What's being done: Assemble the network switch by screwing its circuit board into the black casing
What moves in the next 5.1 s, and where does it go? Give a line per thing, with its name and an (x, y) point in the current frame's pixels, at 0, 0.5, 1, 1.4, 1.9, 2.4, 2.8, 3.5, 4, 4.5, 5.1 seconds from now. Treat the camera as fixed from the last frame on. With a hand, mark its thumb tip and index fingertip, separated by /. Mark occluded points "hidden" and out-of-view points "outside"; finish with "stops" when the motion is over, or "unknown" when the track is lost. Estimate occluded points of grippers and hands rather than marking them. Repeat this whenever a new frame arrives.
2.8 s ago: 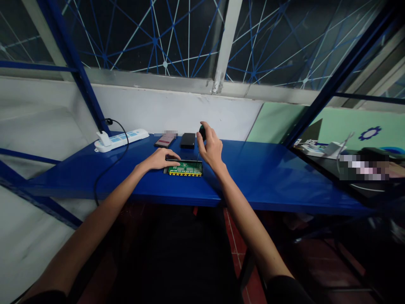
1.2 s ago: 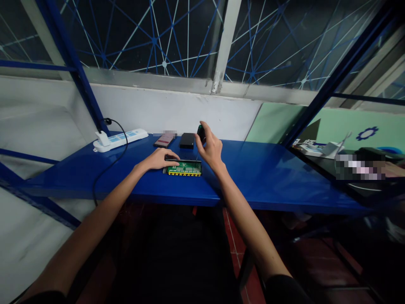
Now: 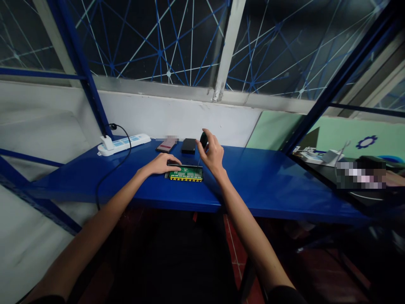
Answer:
green and black screwdriver: (203, 144) (202, 142) (203, 142) (202, 143) (204, 142) (203, 143) (203, 143) (203, 144) (217, 149) (211, 163) (234, 171)
switch base with circuit board and yellow ports: (185, 173) (185, 173) (185, 173) (185, 173) (185, 173) (185, 173) (185, 173) (185, 173) (185, 173) (188, 173) (201, 139)
left hand: (180, 169)/(182, 165) (181, 169)/(182, 165) (180, 169)/(182, 165) (181, 169)/(182, 165) (180, 168)/(182, 165) (181, 168)/(182, 165) (181, 169)/(182, 165) (181, 169)/(182, 165) (182, 171)/(184, 166) (189, 179)/(190, 167) (198, 127)/(203, 133)
right hand: (199, 142)/(203, 127) (199, 141)/(202, 129) (201, 140)/(202, 129) (200, 141)/(201, 130) (203, 141)/(204, 129) (200, 141)/(204, 129) (199, 141)/(203, 130) (198, 142)/(202, 131) (213, 143)/(216, 139) (206, 156)/(211, 156) (207, 136)/(207, 147)

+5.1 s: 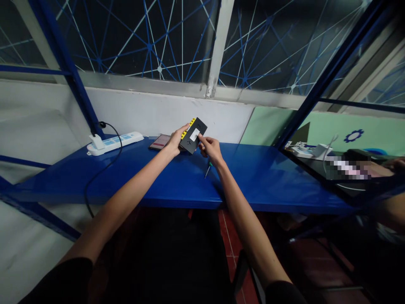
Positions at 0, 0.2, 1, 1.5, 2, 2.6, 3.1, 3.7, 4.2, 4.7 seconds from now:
switch base with circuit board and yellow ports: (193, 136) (197, 135) (204, 138) (207, 140) (195, 143) (193, 145) stops
black switch casing cover: (182, 149) (182, 149) (187, 140) (185, 127) (186, 143) (186, 148) stops
left hand: (190, 123)/(196, 129) (194, 122)/(200, 129) (191, 145)/(186, 143) (179, 122)/(185, 129) (185, 140)/(188, 141) stops

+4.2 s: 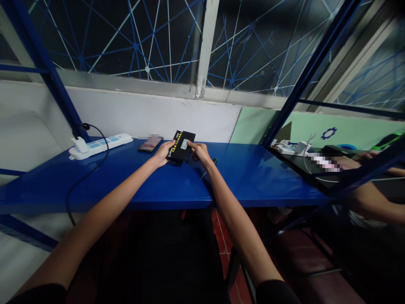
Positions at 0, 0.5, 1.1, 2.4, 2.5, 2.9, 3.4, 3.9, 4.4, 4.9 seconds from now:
left hand: (177, 141)/(180, 144) (176, 141)/(179, 144) (177, 141)/(180, 144) (177, 141)/(181, 145) (176, 141)/(181, 144) (177, 141)/(181, 144) (179, 142)/(182, 144) (180, 141)/(181, 144) (180, 142)/(181, 144) (184, 149)/(181, 142)

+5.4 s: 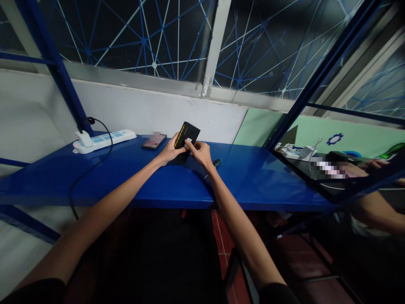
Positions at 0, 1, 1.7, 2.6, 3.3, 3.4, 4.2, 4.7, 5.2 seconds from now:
green and black screwdriver: (215, 165) (215, 165) (210, 167) (189, 151) (196, 146) stops
switch base with circuit board and yellow ports: (187, 139) (177, 145) (152, 158) (150, 164) (153, 166) stops
black switch casing cover: (184, 139) (175, 144) (154, 153) (151, 160) stops
left hand: (189, 148)/(188, 137) (186, 150)/(188, 133) (165, 163)/(167, 147) (161, 169)/(163, 157) (174, 160)/(175, 158) (175, 159)/(174, 158) (176, 158)/(174, 157) (176, 157)/(174, 157) (175, 154)/(174, 152)
right hand: (186, 141)/(191, 153) (194, 135)/(193, 137) (211, 154)/(215, 155) (195, 140)/(195, 145) (204, 135)/(203, 141) (204, 135)/(203, 141) (205, 135)/(204, 140) (206, 134)/(204, 140) (201, 138)/(203, 138)

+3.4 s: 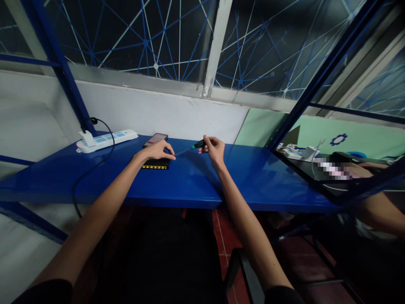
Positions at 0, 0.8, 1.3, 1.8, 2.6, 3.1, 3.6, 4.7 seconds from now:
green and black screwdriver: (196, 146) (197, 146) (197, 145) (198, 144) (200, 142) (204, 138) (201, 140) (200, 142)
switch base with circuit board and yellow ports: (154, 165) (154, 165) (154, 165) (154, 165) (152, 165) (154, 158) stops
black switch casing cover: (154, 161) (154, 161) (154, 161) (154, 161) (154, 159) (156, 153) stops
left hand: (176, 159)/(175, 158) (176, 158)/(175, 157) (177, 157)/(175, 157) (176, 154)/(175, 152) (167, 169)/(176, 147) (169, 157)/(177, 134) (169, 155)/(176, 134) (171, 157)/(178, 137)
right hand: (205, 135)/(203, 141) (206, 135)/(204, 140) (206, 134)/(204, 140) (201, 138)/(203, 137) (204, 136)/(206, 136) (211, 133)/(213, 134) (207, 134)/(209, 135) (205, 136)/(207, 135)

